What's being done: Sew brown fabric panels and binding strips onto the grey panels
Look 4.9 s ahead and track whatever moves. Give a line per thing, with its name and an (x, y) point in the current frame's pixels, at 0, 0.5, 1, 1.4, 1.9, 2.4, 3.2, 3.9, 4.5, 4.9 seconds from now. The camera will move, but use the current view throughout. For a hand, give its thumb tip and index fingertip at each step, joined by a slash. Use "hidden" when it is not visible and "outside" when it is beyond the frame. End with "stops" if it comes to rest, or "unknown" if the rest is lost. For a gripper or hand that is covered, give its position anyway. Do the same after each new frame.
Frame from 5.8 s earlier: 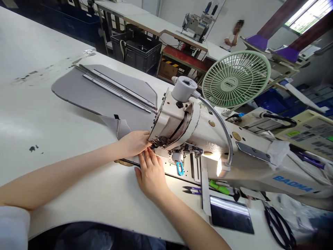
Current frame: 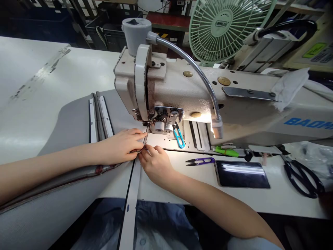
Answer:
grey and brown sewn seat cover: (81, 165) (81, 162) (80, 163) (78, 159) (76, 156) (74, 150) (75, 141) (82, 132) (85, 124) (84, 121)
white binding strip with black edge: (132, 201) (134, 201) (134, 201) (136, 199) (135, 190) (137, 175) (138, 169) (138, 160) (140, 158) hidden
left hand: (138, 150)/(135, 155) (140, 144)/(137, 148) (140, 145)/(136, 150) (139, 142)/(138, 138) (136, 147)/(139, 147) (143, 140)/(143, 143) (145, 141)/(142, 143) (137, 155)/(145, 143) (143, 149)/(147, 141) (141, 154)/(145, 146)
right hand: (141, 157)/(140, 155) (143, 151)/(141, 147) (143, 155)/(140, 152) (143, 154)/(140, 149) (138, 169)/(139, 153) (138, 159)/(142, 147) (138, 163)/(142, 157) (141, 161)/(140, 159) stops

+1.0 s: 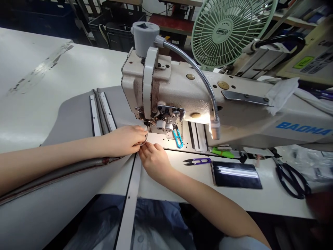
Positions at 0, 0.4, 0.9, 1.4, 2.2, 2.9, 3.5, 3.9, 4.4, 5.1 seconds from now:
grey and brown sewn seat cover: (81, 158) (79, 154) (77, 151) (75, 145) (77, 137) (84, 128) (87, 120) (87, 117) (88, 106) (85, 90)
white binding strip with black edge: (132, 198) (135, 196) (134, 187) (136, 173) (138, 167) (138, 158) (140, 156) hidden hidden hidden
left hand: (140, 143)/(136, 148) (139, 140)/(138, 136) (136, 145)/(138, 145) (143, 139)/(143, 141) (145, 139)/(142, 142) (136, 152)/(144, 142) (143, 148)/(146, 140) (140, 151)/(145, 145) (142, 136)/(144, 135) (139, 140)/(145, 137)
right hand: (142, 153)/(140, 150) (142, 152)/(139, 147) (137, 166)/(139, 151) (137, 157)/(141, 146) (137, 161)/(141, 155) (140, 159)/(139, 157) (142, 158)/(141, 155) (143, 160)/(140, 155) (142, 149)/(141, 142) (148, 147)/(145, 146)

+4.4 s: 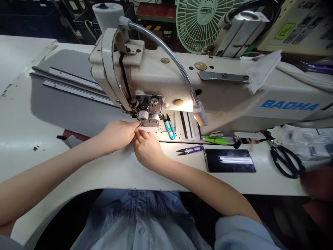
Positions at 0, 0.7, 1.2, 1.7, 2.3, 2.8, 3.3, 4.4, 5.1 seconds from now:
grey and brown sewn seat cover: (73, 103) (61, 85) (57, 71) (53, 63) (57, 65) (66, 74) (23, 129) hidden (33, 200)
left hand: (133, 130)/(136, 129) (130, 134)/(137, 131) (132, 128)/(137, 126) (129, 129)/(138, 127) (131, 127)/(136, 130) (128, 119)/(133, 114) (91, 160)/(101, 154) unknown
right hand: (135, 143)/(134, 136) (141, 140)/(138, 140) (142, 134)/(140, 131) (144, 132)/(139, 131) (143, 132)/(137, 132) (143, 132)/(137, 132) (141, 135)/(134, 134) (78, 137)/(85, 133) (105, 157)/(108, 135)

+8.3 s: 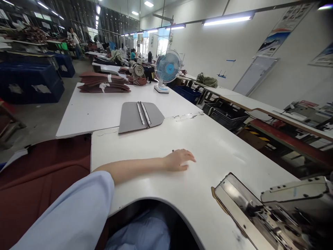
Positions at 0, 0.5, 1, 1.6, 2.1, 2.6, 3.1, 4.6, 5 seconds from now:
brown fabric panel with black tabs: hidden hidden (188, 221) (168, 196) (169, 174) (172, 173) (167, 172) (163, 193) outside
grey panel with two white strips: (142, 116) (142, 116) (142, 116) (142, 116) (142, 116) (142, 116) (142, 116) hidden (196, 179)

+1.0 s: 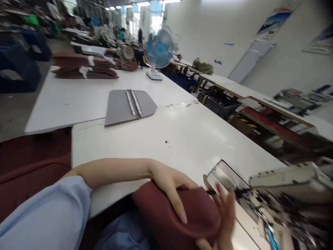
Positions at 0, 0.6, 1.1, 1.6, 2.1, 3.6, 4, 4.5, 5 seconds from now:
brown fabric panel with black tabs: (180, 215) (161, 187) (162, 165) (165, 164) (159, 163) (155, 185) (184, 238) (194, 232) (197, 231)
grey panel with two white strips: (131, 106) (131, 106) (131, 106) (131, 106) (131, 106) hidden (185, 167) (192, 167) (194, 166)
left hand: (182, 223)/(200, 220) (170, 140)/(172, 141) (166, 131)/(154, 131) (147, 130)/(147, 127) (127, 139)/(129, 127) unknown
right hand: (195, 226)/(221, 188) (199, 184)/(197, 168) (176, 183)/(176, 169) (193, 170)/(194, 156) (192, 157)/(191, 154) (196, 174)/(192, 163) (211, 224)/(203, 208) (214, 233)/(206, 213) (216, 232)/(207, 213)

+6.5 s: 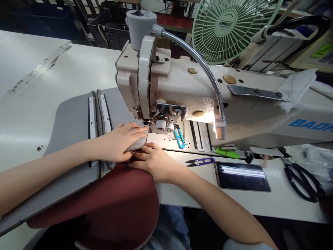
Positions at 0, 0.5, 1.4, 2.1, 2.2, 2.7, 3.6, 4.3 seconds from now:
brown fabric panel with black tabs: (107, 200) (110, 197) (108, 199) (111, 199) (111, 198) (110, 195) (101, 188) (88, 182)
grey panel with two white strips: (89, 136) (90, 136) (90, 136) (93, 136) (94, 135) (93, 125) (93, 118) (92, 115)
left hand: (129, 149)/(146, 137) (129, 150)/(146, 136) (132, 148)/(147, 136) (135, 144)/(137, 148) (137, 141)/(138, 145) (141, 131)/(143, 133) (131, 140)/(140, 134) (141, 138)/(141, 137)
right hand: (138, 168)/(128, 165) (139, 169)/(128, 165) (139, 167)/(129, 162) (138, 166)/(132, 159) (140, 162)/(133, 156) (147, 149)/(136, 142) (143, 159)/(132, 147) (131, 177)/(123, 155)

